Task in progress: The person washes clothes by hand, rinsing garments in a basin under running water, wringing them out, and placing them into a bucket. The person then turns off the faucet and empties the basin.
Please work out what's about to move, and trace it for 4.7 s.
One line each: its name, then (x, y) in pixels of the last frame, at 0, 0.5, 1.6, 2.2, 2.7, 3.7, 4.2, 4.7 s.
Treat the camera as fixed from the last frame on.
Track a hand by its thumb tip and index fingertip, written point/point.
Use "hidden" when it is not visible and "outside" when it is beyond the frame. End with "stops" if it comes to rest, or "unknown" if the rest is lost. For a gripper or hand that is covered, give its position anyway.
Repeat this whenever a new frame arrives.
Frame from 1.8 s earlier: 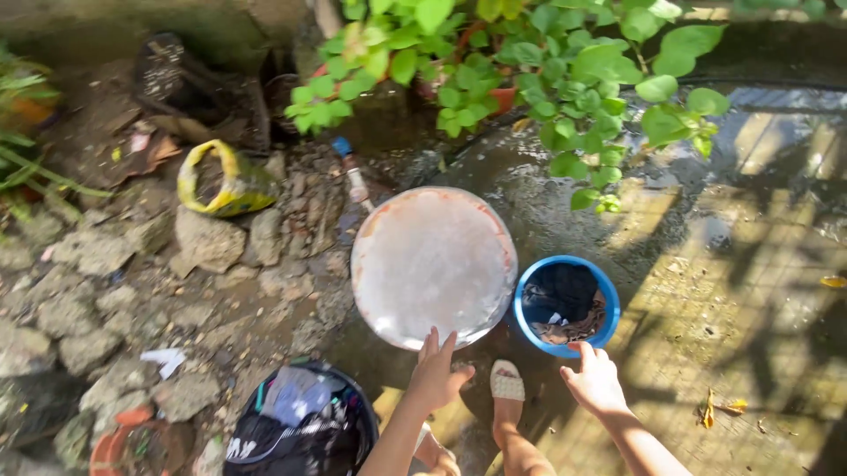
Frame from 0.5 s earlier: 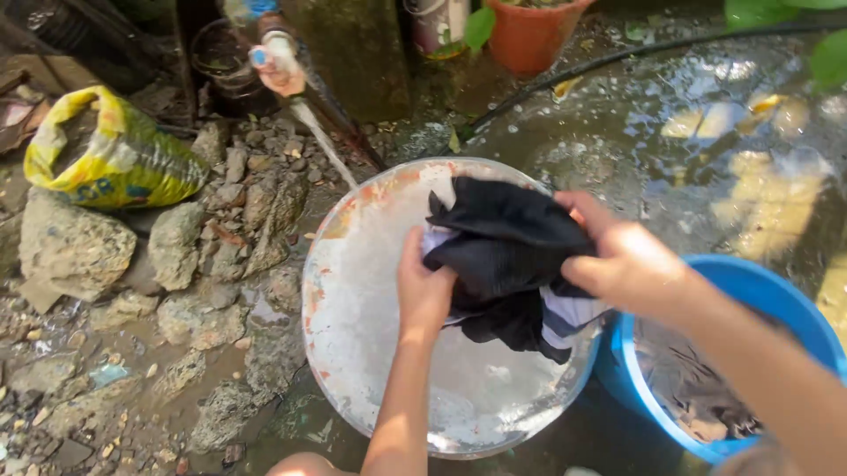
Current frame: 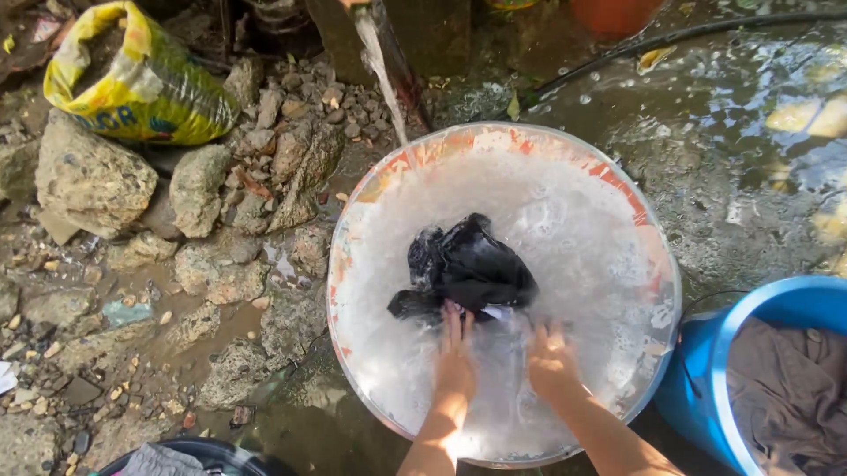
black shorts with white trim: (470, 271) (498, 299) (487, 274) (569, 223) (551, 305) (492, 308) (507, 290) (195, 399)
left hand: (465, 358)/(467, 313) (441, 280)/(440, 259) (489, 383)/(487, 342) (505, 265)/(493, 240) (555, 307)/(569, 285) (455, 247)/(471, 248) (509, 245)/(518, 251) (56, 399)/(112, 357)
right hand: (533, 360)/(526, 328) (557, 286)/(560, 278) (531, 359)/(523, 316) (723, 274)/(712, 198) (616, 294)/(574, 302) (555, 292)/(564, 307) (471, 462)/(475, 452) (173, 313)/(173, 347)

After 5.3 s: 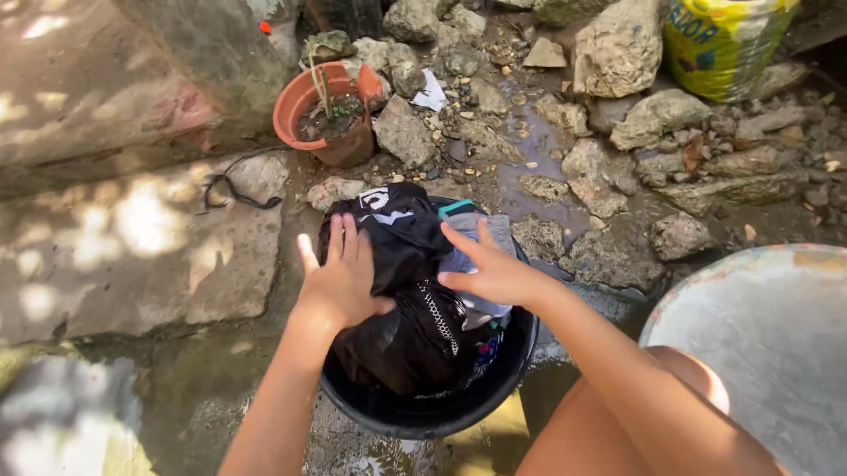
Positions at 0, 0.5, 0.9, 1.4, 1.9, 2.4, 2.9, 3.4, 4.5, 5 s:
left hand: (386, 304)/(364, 230) (502, 260)/(468, 192) outside outside outside outside outside (782, 400)/(835, 348) outside (757, 429)/(765, 375)
right hand: (443, 277)/(447, 224) (705, 333)/(711, 271) unknown

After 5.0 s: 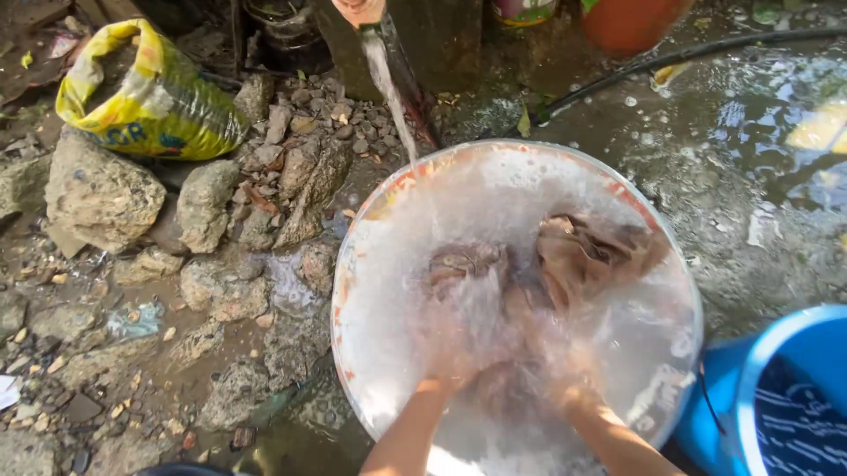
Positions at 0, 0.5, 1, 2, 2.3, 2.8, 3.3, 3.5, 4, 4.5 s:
brown trousers: (529, 291) (510, 368) (524, 355) (522, 372) hidden hidden hidden hidden hidden hidden
left hand: (497, 351)/(462, 305) (339, 412)/(337, 413) (440, 367)/(399, 308) (359, 395)/(352, 369) outside unknown
right hand: (549, 357)/(547, 332) (686, 265)/(669, 284) (501, 356)/(515, 315) (601, 374)/(598, 380) unknown

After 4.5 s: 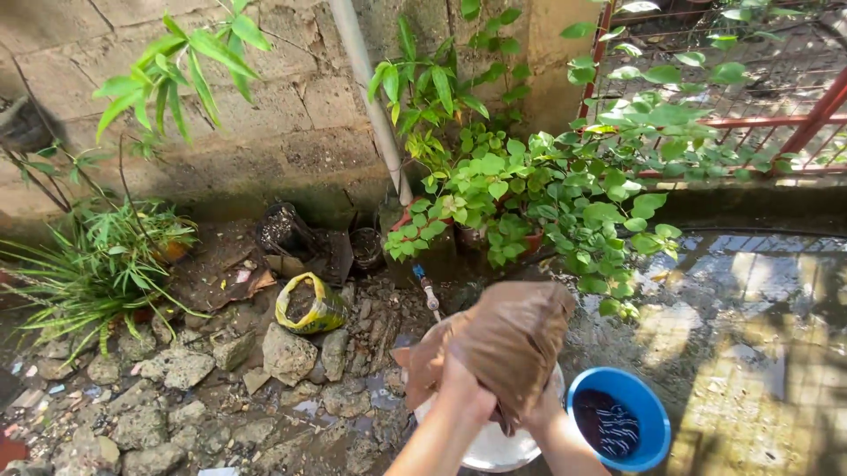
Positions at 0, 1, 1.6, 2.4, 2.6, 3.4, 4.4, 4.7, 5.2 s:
brown trousers: (503, 344) (462, 360) outside outside outside outside stops
small maroon garment: hidden hidden hidden hidden hidden hidden (574, 396) (576, 398) (533, 330)
left hand: (444, 304)/(478, 289) (398, 369)/(426, 353) outside outside outside outside (540, 380)/(544, 369) (513, 381)/(522, 379) (528, 347)/(526, 327)
right hand: (531, 336)/(499, 329) (476, 341)/(446, 356) outside outside outside (477, 469)/(475, 450) (568, 392)/(577, 366) (570, 392)/(573, 386) (530, 336)/(529, 320)

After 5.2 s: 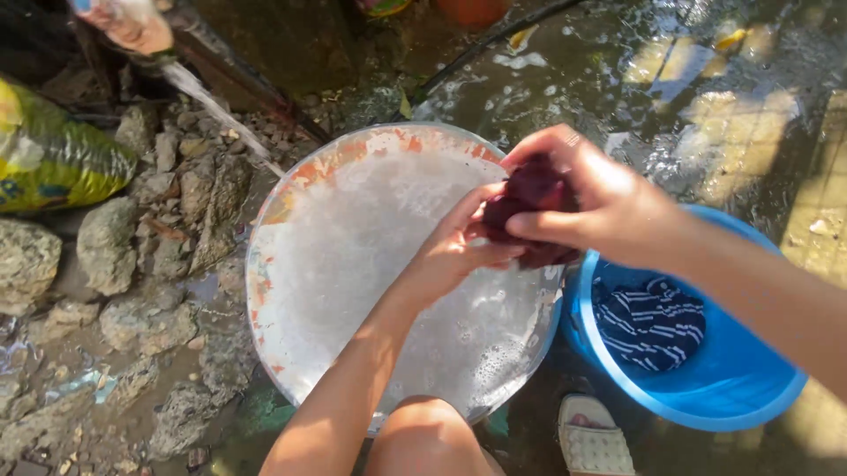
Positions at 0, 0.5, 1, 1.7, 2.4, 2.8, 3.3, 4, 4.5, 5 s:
small maroon garment: (532, 212) (438, 311) (423, 299) (406, 295) (335, 332) outside outside hidden hidden hidden
navy and white striped garment: (651, 324) (651, 324) (651, 324) (651, 324) (651, 324) (651, 324) (651, 324) (651, 324) (644, 345) (843, 355)
left hand: (511, 262)/(508, 198) (407, 369)/(414, 337) (453, 326)/(443, 291) (460, 312)/(415, 266) (314, 312)/(315, 312) outside outside outside/(250, 430) (351, 407)/(346, 367) (578, 393)/(542, 254)
right hand: (519, 232)/(518, 177) (462, 348)/(452, 320) (436, 256)/(431, 265) (435, 268)/(404, 264) (362, 285)/(359, 277) outside outside (621, 293)/(617, 275) (665, 307)/(661, 293) outside

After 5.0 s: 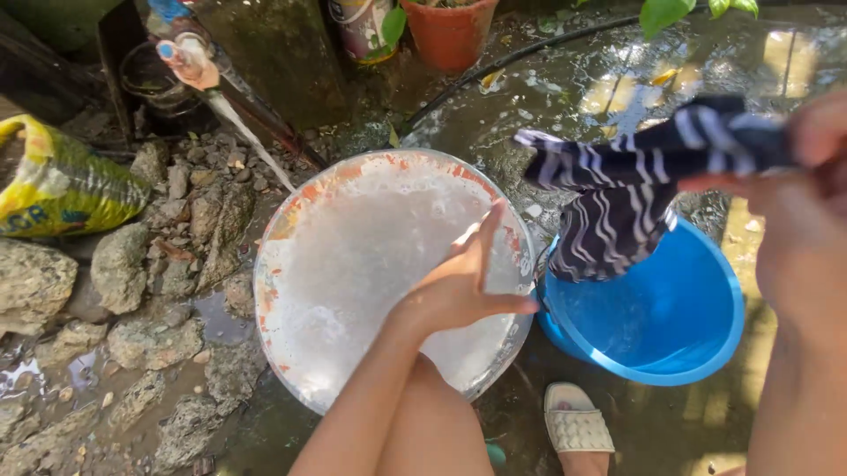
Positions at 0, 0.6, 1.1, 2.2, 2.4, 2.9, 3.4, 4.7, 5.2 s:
navy and white striped garment: (629, 185) (390, 280) (399, 306) (330, 273) (376, 292) (400, 287) (369, 297) hidden hidden
left hand: (527, 301)/(493, 207) (377, 279)/(378, 262) (401, 346)/(384, 312) (364, 305)/(354, 292) (401, 350)/(397, 316) (414, 381)/(414, 358) (355, 350)/(367, 335) unknown
right hand: (756, 154)/(749, 146) (470, 202)/(471, 188) (433, 373)/(432, 323) (406, 240)/(394, 198) (446, 313)/(427, 291) (452, 355)/(435, 333) (454, 336)/(459, 306) unknown

